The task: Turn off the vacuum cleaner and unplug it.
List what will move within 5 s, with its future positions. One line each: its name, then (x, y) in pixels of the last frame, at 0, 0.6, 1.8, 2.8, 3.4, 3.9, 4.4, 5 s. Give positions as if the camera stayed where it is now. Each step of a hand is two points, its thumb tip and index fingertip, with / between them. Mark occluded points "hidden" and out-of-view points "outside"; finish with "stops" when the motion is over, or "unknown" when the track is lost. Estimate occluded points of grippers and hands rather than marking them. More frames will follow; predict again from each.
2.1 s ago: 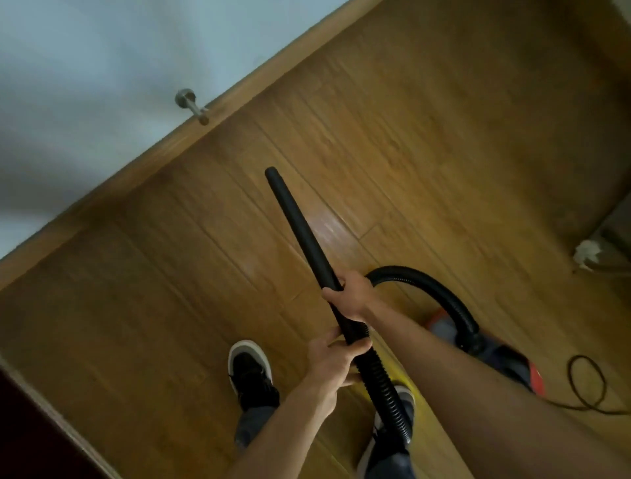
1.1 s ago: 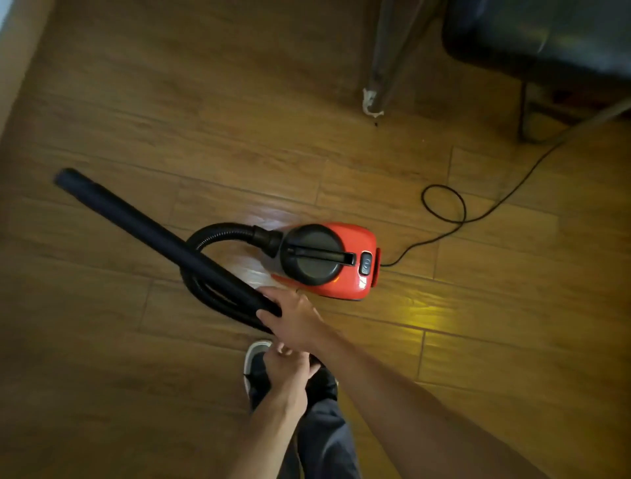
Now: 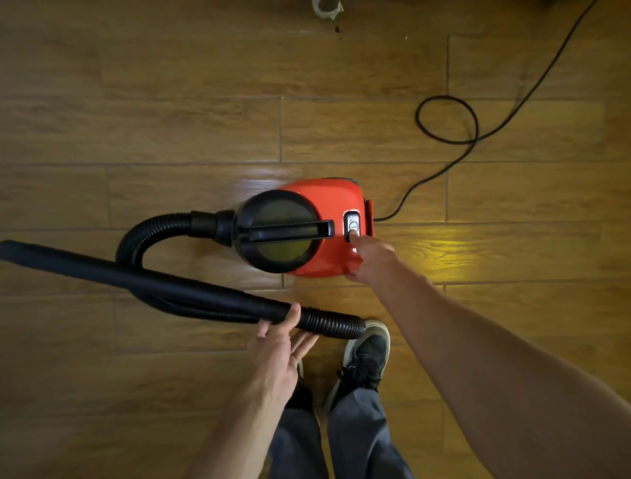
black vacuum wand with flexible hose: (173, 287) (171, 286) (148, 291) (160, 283) (457, 240) (408, 333) (361, 321) (346, 300)
left hand: (303, 308)/(296, 306) (297, 303)/(290, 300) (276, 342)/(273, 322) (327, 323)/(318, 329) (367, 380)/(356, 358) (304, 384)/(312, 360) (281, 348)/(289, 329) (291, 338)/(288, 324)
right hand: (347, 233)/(351, 239) (345, 236)/(351, 243) (207, 324)/(194, 296) (244, 341)/(230, 310) (409, 325)/(417, 308) (367, 359)/(371, 351) (332, 329)/(338, 329) (339, 323)/(342, 321)

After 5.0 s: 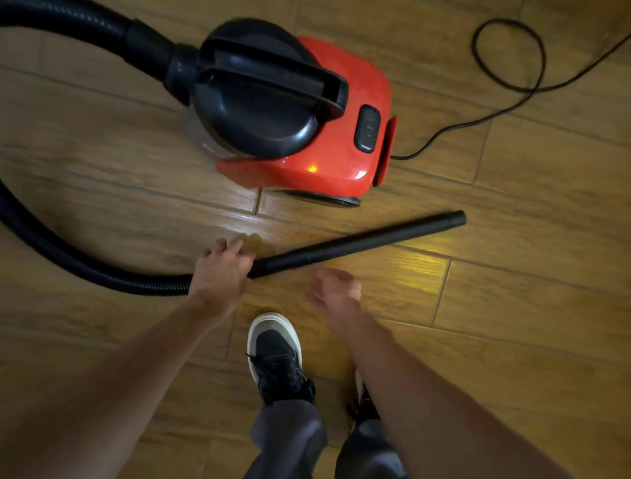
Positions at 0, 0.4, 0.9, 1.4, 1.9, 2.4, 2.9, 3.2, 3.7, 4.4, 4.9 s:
left hand: (250, 274)/(250, 256) (224, 428)/(210, 317) unknown
right hand: (315, 270)/(320, 270) (488, 390)/(491, 294) unknown

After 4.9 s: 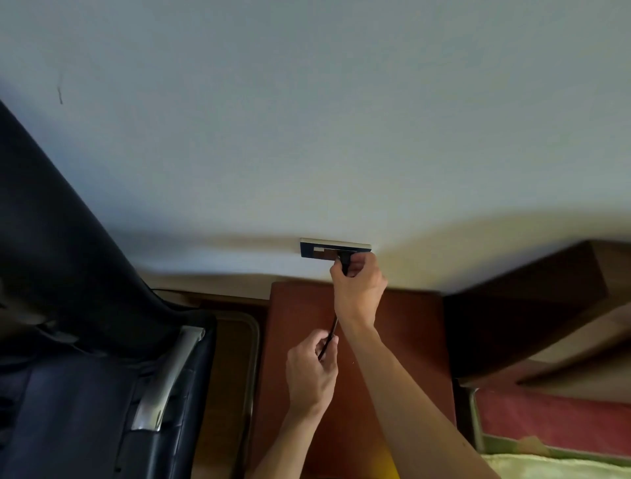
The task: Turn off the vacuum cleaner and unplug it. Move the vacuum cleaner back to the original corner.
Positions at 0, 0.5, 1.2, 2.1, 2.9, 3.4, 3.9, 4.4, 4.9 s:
black power plug with cord: (345, 259) (346, 259) (336, 303) outside hidden hidden hidden hidden outside
left hand: (336, 336)/(335, 337) (336, 344)/(335, 343) (345, 395)/(344, 400) outside unknown
right hand: (339, 262)/(347, 261) (339, 259)/(347, 268) (331, 302)/(336, 307) outside unknown

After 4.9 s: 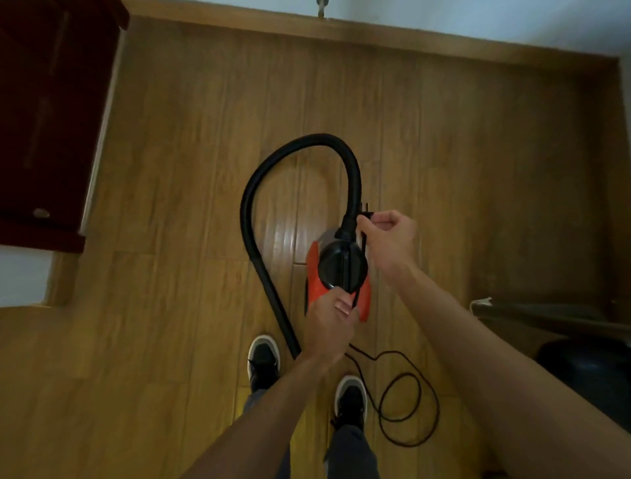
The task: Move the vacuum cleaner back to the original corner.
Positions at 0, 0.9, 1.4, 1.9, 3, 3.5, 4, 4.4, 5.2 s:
black vacuum wand with flexible hose: (276, 303) (276, 303) (276, 303) (276, 303) (276, 303) (276, 303) (276, 303) (278, 310) (245, 303)
black power plug with cord: (367, 216) (343, 234) (345, 244) (348, 257) (345, 281) (348, 282) (346, 248) (345, 247) (339, 245)
left hand: (354, 309)/(354, 310) (348, 290)/(337, 282) (350, 301)/(339, 289) (322, 312)/(311, 303) (280, 334)/(275, 316) (277, 333)/(270, 319) (279, 314)/(272, 303) (280, 285)/(260, 284) (250, 270)/(236, 251)
right hand: (360, 215)/(369, 220) (340, 233)/(347, 234) (340, 243)/(350, 243) (342, 257)/(353, 252) (349, 325)/(347, 304) (336, 282)/(343, 279) (342, 251)/(351, 254) (340, 249)/(348, 253) (340, 242)/(334, 261)

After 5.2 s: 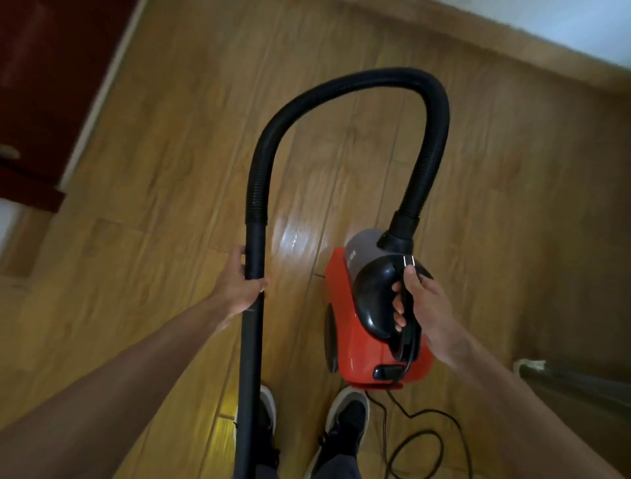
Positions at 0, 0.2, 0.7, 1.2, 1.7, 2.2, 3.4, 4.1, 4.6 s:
red and black canister vacuum cleaner: (380, 309) (409, 313) hidden hidden hidden hidden hidden hidden hidden
black vacuum wand with flexible hose: (252, 321) (224, 327) hidden hidden hidden hidden hidden hidden hidden
black power plug with cord: (409, 270) (477, 255) hidden hidden hidden hidden hidden hidden hidden
left hand: (269, 279)/(254, 249) (244, 279)/(226, 235) unknown
right hand: (406, 266)/(395, 291) (463, 252)/(448, 287) unknown

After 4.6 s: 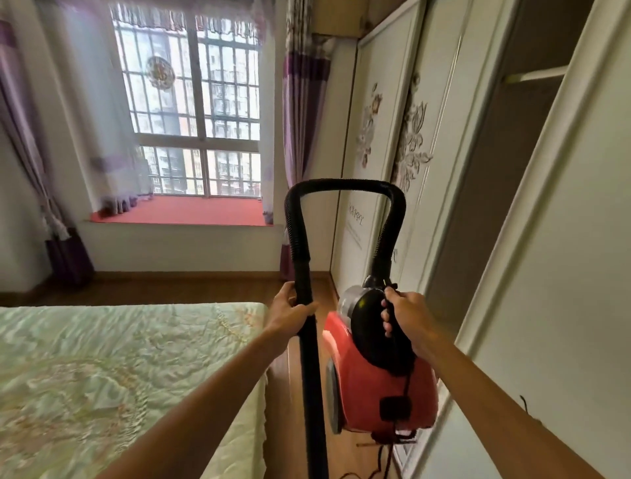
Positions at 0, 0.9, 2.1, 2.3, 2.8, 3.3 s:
red and black canister vacuum cleaner: (379, 361) (340, 251) (326, 257) (322, 261) (318, 275) (319, 284)
black vacuum wand with flexible hose: (310, 351) (313, 251) (314, 259) (311, 262) (307, 278) (306, 290)
black power plug with cord: (390, 289) (343, 228) (329, 253) (325, 257) (322, 271) (323, 281)
left hand: (318, 306)/(307, 286) (314, 236)/(310, 230) (314, 255)/(311, 251) (311, 259)/(309, 255) (308, 273)/(305, 271) (306, 284)/(303, 283)
right hand: (387, 288)/(382, 304) (342, 229)/(341, 234) (329, 253)/(327, 255) (324, 257)/(323, 259) (321, 271)/(320, 273) (322, 281)/(320, 282)

